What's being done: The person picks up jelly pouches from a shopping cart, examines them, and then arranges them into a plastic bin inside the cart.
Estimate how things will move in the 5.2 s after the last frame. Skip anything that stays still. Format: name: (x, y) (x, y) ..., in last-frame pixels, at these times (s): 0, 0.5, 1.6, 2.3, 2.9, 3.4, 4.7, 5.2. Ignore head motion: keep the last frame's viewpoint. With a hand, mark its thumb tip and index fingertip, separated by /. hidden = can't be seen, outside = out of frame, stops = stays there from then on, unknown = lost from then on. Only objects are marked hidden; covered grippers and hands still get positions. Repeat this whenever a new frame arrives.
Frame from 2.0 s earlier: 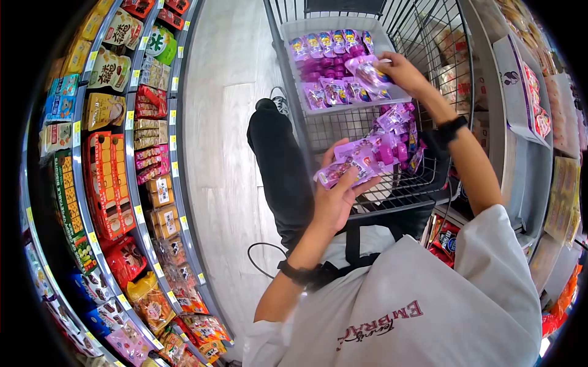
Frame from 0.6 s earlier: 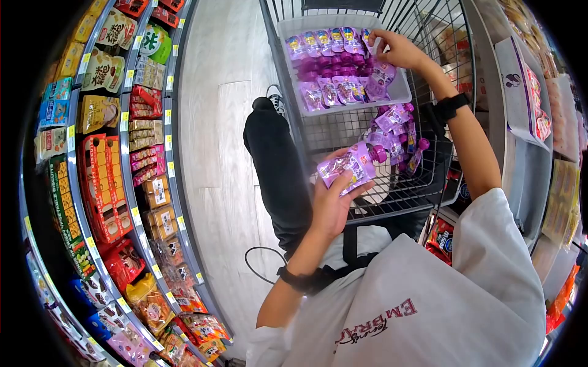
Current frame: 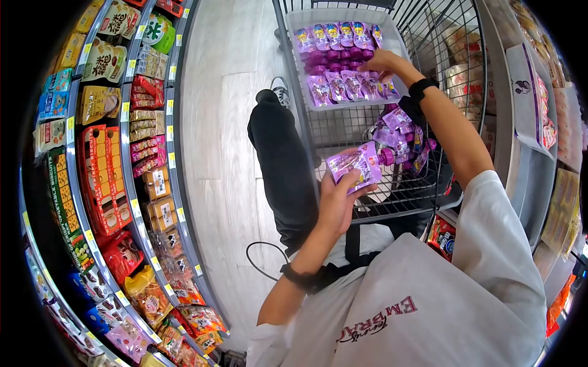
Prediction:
purple jelly pouch: (356, 167) (349, 157) (388, 80) stops
purple jelly pouch: hidden hidden hidden hidden hidden hidden (397, 159) (378, 167)
purple jelly pouch: hidden hidden hidden hidden hidden hidden (396, 160) (355, 158)
purple jelly pouch: hidden hidden hidden hidden hidden hidden (397, 168) (371, 197)
left hand: (357, 169)/(355, 149) (339, 161)/(351, 146) (360, 167)/(358, 153) (366, 170)/(367, 160) (368, 172)/(369, 166) (368, 172)/(370, 166) (369, 170)/(370, 166) (368, 164)/(365, 147)
right hand: (357, 65)/(377, 68) (364, 144)/(361, 136) (384, 74)/(388, 61) (422, 158)/(409, 134) (396, 150)/(368, 127) (416, 153)/(386, 128) (409, 157)/(389, 142) (374, 179)/(370, 161)

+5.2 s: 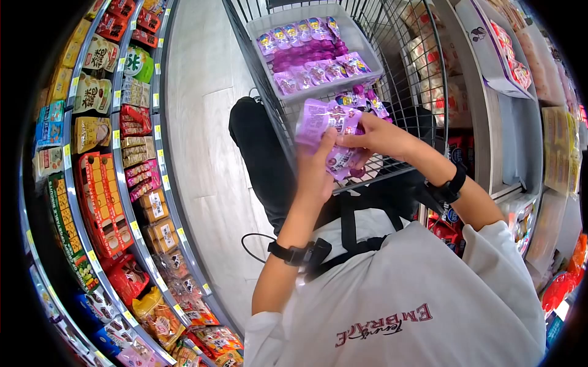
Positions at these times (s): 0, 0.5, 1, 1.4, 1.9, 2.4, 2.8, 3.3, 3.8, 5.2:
purple jelly pouch: (334, 122) (333, 116) (370, 122) (329, 138) (299, 70) (286, 79) stops
purple jelly pouch: (315, 124) (312, 126) (317, 126) (314, 125) (311, 123) (310, 119) (325, 98) (306, 78) stops
purple jelly pouch: (343, 161) (349, 164) (338, 160) (331, 163) (341, 155) (341, 154) (335, 151) (336, 147) (343, 136) (317, 68)
left hand: (330, 128)/(327, 116) (340, 132)/(332, 119) (336, 131)/(320, 119) (330, 131)/(317, 120) (328, 129)/(314, 119) (326, 128)/(317, 117) (327, 132)/(317, 120) (314, 127)/(318, 118) (319, 125)/(321, 114) (336, 137)/(338, 130)
right hand: (339, 139)/(335, 129) (347, 122)/(352, 112) (380, 100)/(381, 97) (354, 158)/(340, 124) (297, 67)/(308, 53) (309, 76)/(314, 73) (343, 94)/(335, 86) (323, 73)/(316, 74) (339, 130)/(318, 107) (378, 111)/(379, 92)

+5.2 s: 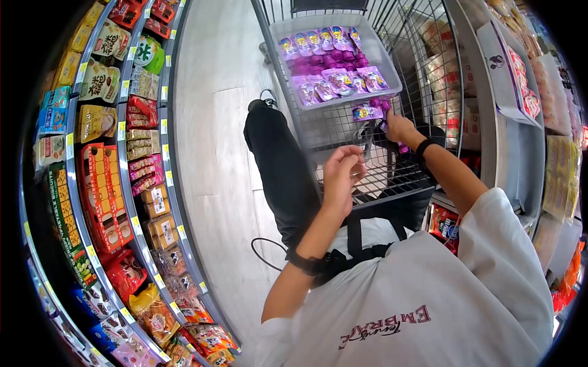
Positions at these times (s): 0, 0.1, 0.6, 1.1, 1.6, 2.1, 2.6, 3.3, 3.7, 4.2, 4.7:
purple jelly pouch: (393, 134) (396, 137) (378, 157) (363, 142) (370, 92) (359, 79) stops
purple jelly pouch: hidden (388, 129) (352, 152) (337, 153) (343, 145) (345, 146) (349, 132) (369, 74) (373, 78) stops
purple jelly pouch: hidden hidden (389, 104) (389, 104) (389, 104) (389, 104) (389, 104) (389, 104) (389, 104) (387, 117) (413, 118)
left hand: (357, 156)/(358, 148) (356, 156)/(359, 148) (356, 145)/(352, 139) (351, 146)/(333, 140) (345, 150)/(332, 141) (336, 149)/(332, 140) (331, 143)/(329, 136) (351, 152)/(341, 140) (409, 155)/(409, 149) (367, 133)/(368, 120) (360, 136)/(360, 126)
right hand: (392, 127)/(394, 108) (395, 131)/(394, 118) (378, 150)/(367, 135) (374, 131)/(372, 128) (372, 101)/(377, 63) (365, 76)/(366, 68) (354, 131)/(352, 120) (363, 70)/(367, 68) (395, 115)/(393, 108) (382, 109)/(380, 105) (402, 118)/(392, 113)

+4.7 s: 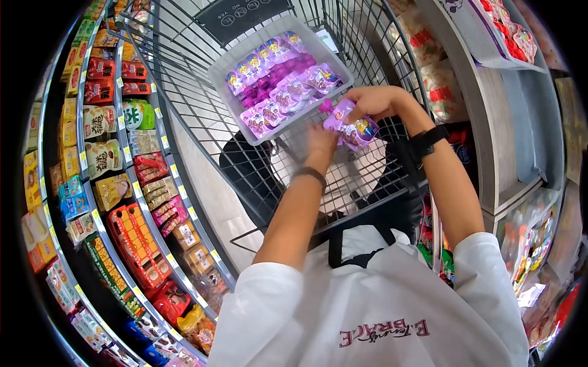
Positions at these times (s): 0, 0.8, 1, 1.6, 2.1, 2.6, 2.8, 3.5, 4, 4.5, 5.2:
purple jelly pouch: (353, 124) (313, 74) (259, 64) (234, 73) (238, 70) stops
purple jelly pouch: (324, 119) (261, 163) (265, 166) (256, 146) (276, 134) (270, 61) (265, 53) (259, 56) stops
left hand: (333, 142)/(333, 130) (260, 174)/(244, 150) (262, 162)/(254, 145) (255, 145)/(242, 127) (268, 141)/(259, 125) (250, 143)/(244, 121) (251, 142)/(248, 121) (255, 138)/(253, 120) (254, 142)/(253, 124) stops
right hand: (346, 123)/(339, 119) (307, 63)/(304, 50) (261, 54)/(265, 52) (231, 71)/(240, 75) (268, 124)/(258, 118) (277, 64)/(274, 54) (268, 50)/(269, 42) (315, 69)/(302, 58) (294, 69)/(294, 51) (293, 83)/(295, 64) (312, 57)/(311, 46)

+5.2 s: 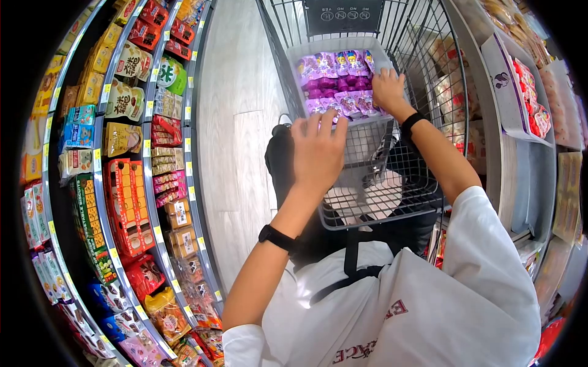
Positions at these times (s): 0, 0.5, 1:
right hand: (378, 84)/(380, 75) (349, 91)/(344, 81) (393, 76)/(387, 81)

